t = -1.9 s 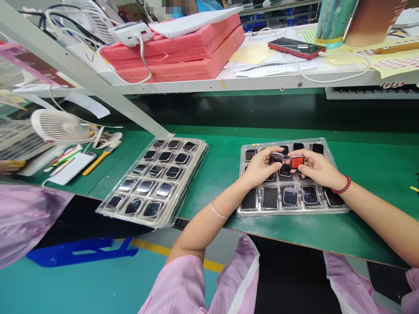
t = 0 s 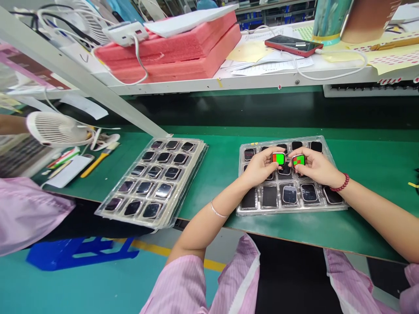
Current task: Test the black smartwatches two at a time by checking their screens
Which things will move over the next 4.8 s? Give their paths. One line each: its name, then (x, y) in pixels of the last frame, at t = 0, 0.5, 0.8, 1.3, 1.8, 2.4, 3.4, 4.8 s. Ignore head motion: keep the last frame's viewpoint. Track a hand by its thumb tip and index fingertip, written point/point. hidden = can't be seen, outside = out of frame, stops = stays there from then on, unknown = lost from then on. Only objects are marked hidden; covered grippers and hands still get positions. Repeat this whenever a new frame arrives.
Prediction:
black smartwatch: (278, 159) (279, 161) (279, 161) (278, 160) (277, 159) (275, 156) (273, 148) (278, 158)
black smartwatch: (299, 160) (300, 163) (302, 163) (301, 162) (298, 160) (297, 157) (306, 146) (300, 159)
left hand: (281, 167)/(285, 151) (281, 159)/(286, 152) (280, 162)/(287, 154) (282, 167)/(286, 153) (281, 166)/(283, 153) (279, 167)/(280, 147) (271, 144)/(276, 146) (279, 167)/(285, 150)
right hand: (294, 168)/(289, 159) (294, 165)/(290, 162) (295, 167)/(292, 164) (295, 165)/(291, 161) (297, 166)/(289, 154) (297, 167)/(286, 150) (307, 141)/(296, 149) (293, 167)/(291, 156)

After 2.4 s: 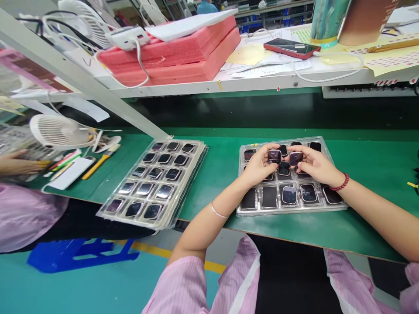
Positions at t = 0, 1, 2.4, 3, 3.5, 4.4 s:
black smartwatch: (296, 158) (305, 146) (299, 160) stops
left hand: (279, 168)/(280, 148) (271, 145)/(276, 147) (278, 167)/(284, 151) (280, 164)/(284, 151) (282, 166)/(283, 154) (278, 169)/(283, 151)
right hand: (296, 167)/(286, 150) (306, 142)/(295, 149) (293, 167)/(290, 156) stops

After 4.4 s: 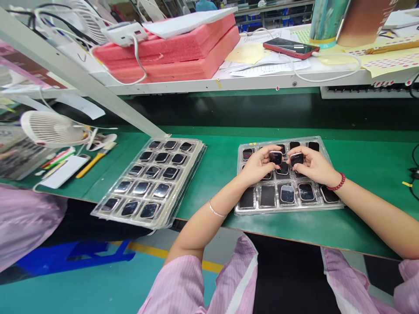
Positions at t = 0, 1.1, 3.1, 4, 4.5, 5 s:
black smartwatch: (276, 158) (250, 218) (264, 172) (269, 154) (272, 149) (279, 155)
black smartwatch: (297, 160) (285, 268) hidden (289, 156) (287, 151) (285, 155)
left hand: (276, 168)/(281, 150) (246, 243)/(264, 196) (260, 191)/(268, 157) (274, 160)/(275, 149) (274, 154)/(275, 140) (282, 163)/(279, 138)
right hand: (293, 168)/(288, 156) (296, 274)/(278, 251) unknown

